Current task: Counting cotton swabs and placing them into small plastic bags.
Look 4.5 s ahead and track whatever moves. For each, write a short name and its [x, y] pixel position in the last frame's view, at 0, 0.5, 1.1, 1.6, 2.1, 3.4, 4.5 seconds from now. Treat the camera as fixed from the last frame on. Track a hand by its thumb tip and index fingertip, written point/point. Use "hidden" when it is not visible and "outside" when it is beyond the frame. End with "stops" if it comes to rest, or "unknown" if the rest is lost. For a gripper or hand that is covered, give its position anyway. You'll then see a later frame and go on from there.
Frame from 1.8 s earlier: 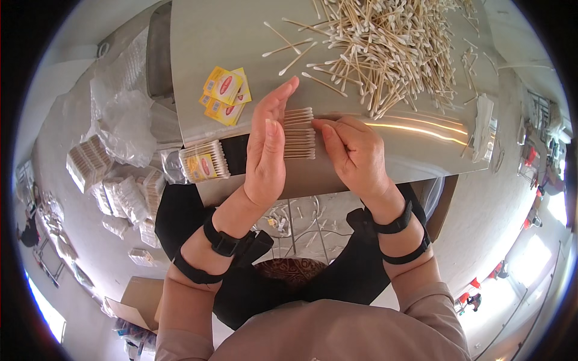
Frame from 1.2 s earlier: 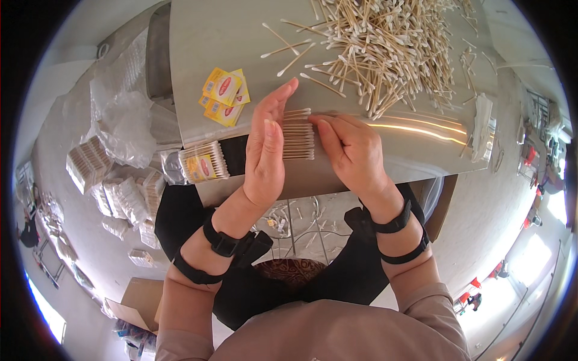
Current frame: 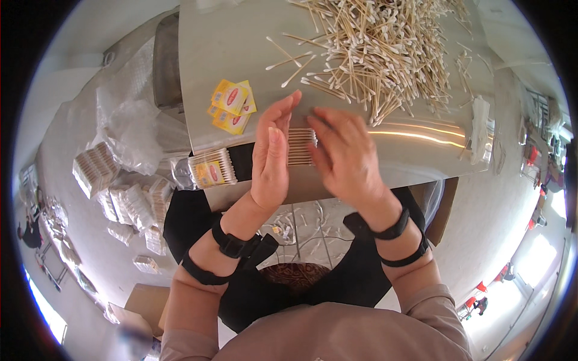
clear zip bag with yellow label: [208, 170] [208, 170] [208, 170] [208, 170] [208, 170] hidden [221, 159]
aligned bunch of cotton swabs: [299, 147] [298, 141] [297, 136] [296, 125] [297, 127] hidden [251, 149]
right hand: [316, 144]/[317, 121] [305, 151]/[305, 115] [305, 142]/[300, 109] stops

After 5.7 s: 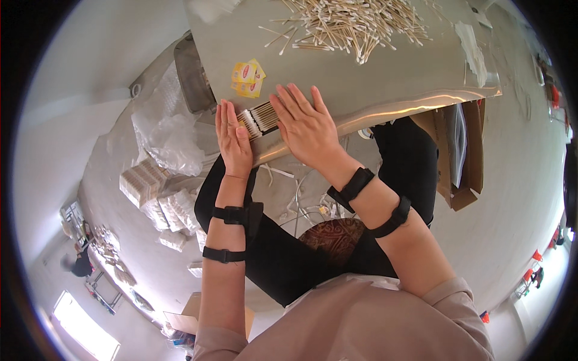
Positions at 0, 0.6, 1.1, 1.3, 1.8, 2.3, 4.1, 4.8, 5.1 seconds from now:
aligned bunch of cotton swabs: [266, 116] [257, 122] [255, 121] [253, 123] [256, 123] [241, 128] [254, 120] [248, 122] [245, 124]
left hand: [241, 126]/[229, 100] [242, 126]/[231, 101] [250, 119]/[229, 99] [248, 119]/[223, 100] [196, 132]/[206, 104] [196, 134]/[209, 102] [240, 126]/[230, 104] [239, 128]/[231, 103] [235, 128]/[225, 102]
right hand: [281, 122]/[276, 98] [268, 130]/[260, 105] [270, 129]/[259, 105] [271, 129]/[259, 106] [264, 104]/[257, 84] [252, 115]/[245, 92] [258, 137]/[257, 100] [249, 146]/[247, 105] [255, 149]/[256, 108]

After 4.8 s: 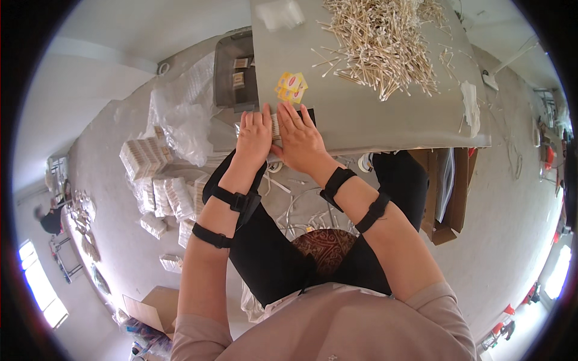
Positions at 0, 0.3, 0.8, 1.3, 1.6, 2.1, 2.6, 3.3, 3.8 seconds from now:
clear zip bag with yellow label: [274, 126] [271, 127] [271, 128] [271, 128] [265, 130] [269, 130] [238, 144] [343, 106] [326, 89]
aligned bunch of cotton swabs: [275, 126] [273, 127] [273, 128] [271, 128] [268, 130] [269, 130] [294, 120] [343, 106] [326, 91]
left hand: [265, 129]/[265, 105] [262, 128]/[262, 102] [260, 129]/[264, 103] [262, 130]/[266, 102] [255, 131]/[261, 101] [260, 130]/[263, 103] [232, 149]/[233, 120] [355, 121]/[363, 108] [341, 103]/[351, 92]
right hand: [271, 147]/[280, 111] [276, 150]/[287, 116] [273, 151]/[284, 114] [268, 149]/[275, 114] [271, 148]/[279, 113] [267, 148]/[273, 116] [239, 167]/[241, 130] [345, 104]/[342, 86] [328, 90]/[320, 74]

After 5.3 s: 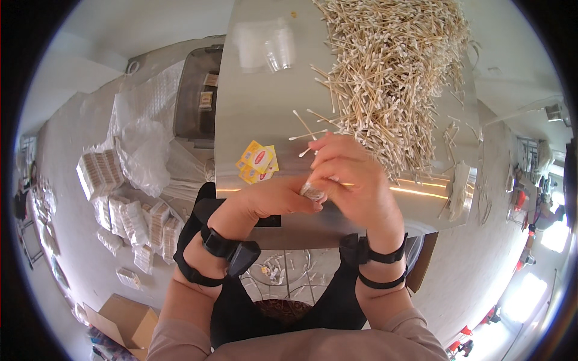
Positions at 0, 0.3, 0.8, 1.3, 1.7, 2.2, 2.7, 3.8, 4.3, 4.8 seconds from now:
clear zip bag with yellow label: [313, 190] [305, 182] [301, 186] [306, 196] [310, 196] [314, 185] [315, 180] [312, 169] [308, 155] [288, 130]
aligned bunch of cotton swabs: [313, 191] [305, 184] [301, 188] [306, 198] [310, 198] [313, 187] [314, 184] [310, 171] [308, 160] hidden
left hand: [320, 210]/[327, 197] [317, 204]/[326, 189] [307, 208]/[314, 202] [308, 220]/[319, 213] [312, 221]/[332, 210] [324, 206]/[330, 199] [323, 203]/[330, 194] [325, 182]/[326, 166] [301, 149]/[306, 141] [280, 130]/[281, 123]
right hand: [316, 183]/[319, 177] [333, 168]/[335, 160] [326, 178]/[328, 170] [329, 190]/[336, 181] [335, 189]/[342, 178] [317, 178]/[323, 170] [322, 166]/[329, 162] [324, 163]/[328, 158] [319, 150]/[325, 145] [293, 130]/[299, 126]

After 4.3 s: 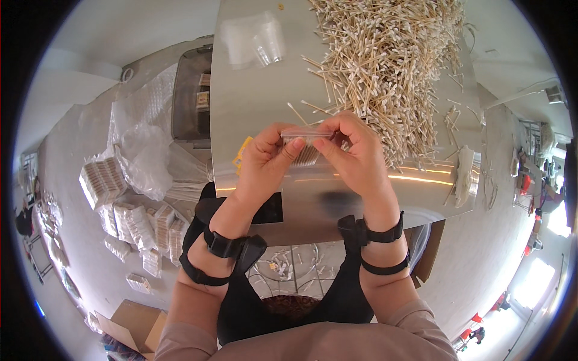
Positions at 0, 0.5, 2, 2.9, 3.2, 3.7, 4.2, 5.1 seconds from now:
clear zip bag with yellow label: [305, 147] [282, 123] [278, 125] stops
aligned bunch of cotton swabs: [305, 153] hidden [279, 126] [278, 124] [277, 124] [279, 124] hidden hidden
left hand: [298, 141]/[303, 133] [274, 123]/[275, 117] [264, 120]/[269, 116] [265, 123]/[265, 117] [259, 125]/[260, 119] [271, 131]/[269, 125] stops
right hand: [316, 142]/[322, 136] [288, 122]/[293, 118] [289, 117]/[293, 118] [289, 125]/[293, 119] [292, 123]/[296, 118] [286, 128]/[290, 122] stops

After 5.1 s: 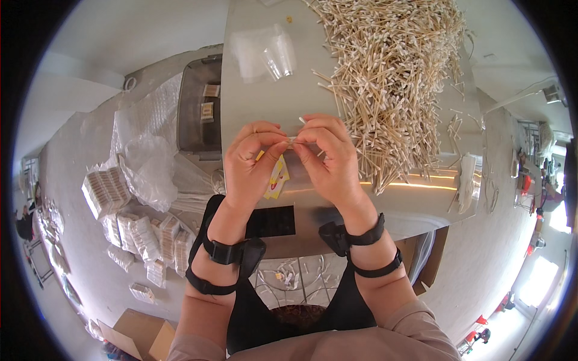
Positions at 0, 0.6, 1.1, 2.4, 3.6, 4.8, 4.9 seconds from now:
clear zip bag with yellow label: [292, 142] [287, 139] [287, 142] [307, 150] [333, 185] [329, 171] [328, 169]
aligned bunch of cotton swabs: hidden [287, 139] hidden [307, 153] [333, 185] [329, 171] [328, 169]
left hand: [285, 145]/[282, 142] [283, 141]/[278, 132] [289, 145]/[279, 140] [311, 161]/[304, 130] [330, 211]/[335, 176] [327, 176]/[325, 160] [325, 176]/[324, 162]
right hand: [296, 147]/[301, 141] [306, 140]/[311, 135] [295, 143]/[297, 138] [328, 132]/[326, 131] [333, 155]/[338, 159] [343, 139]/[342, 141] [341, 140]/[341, 141]

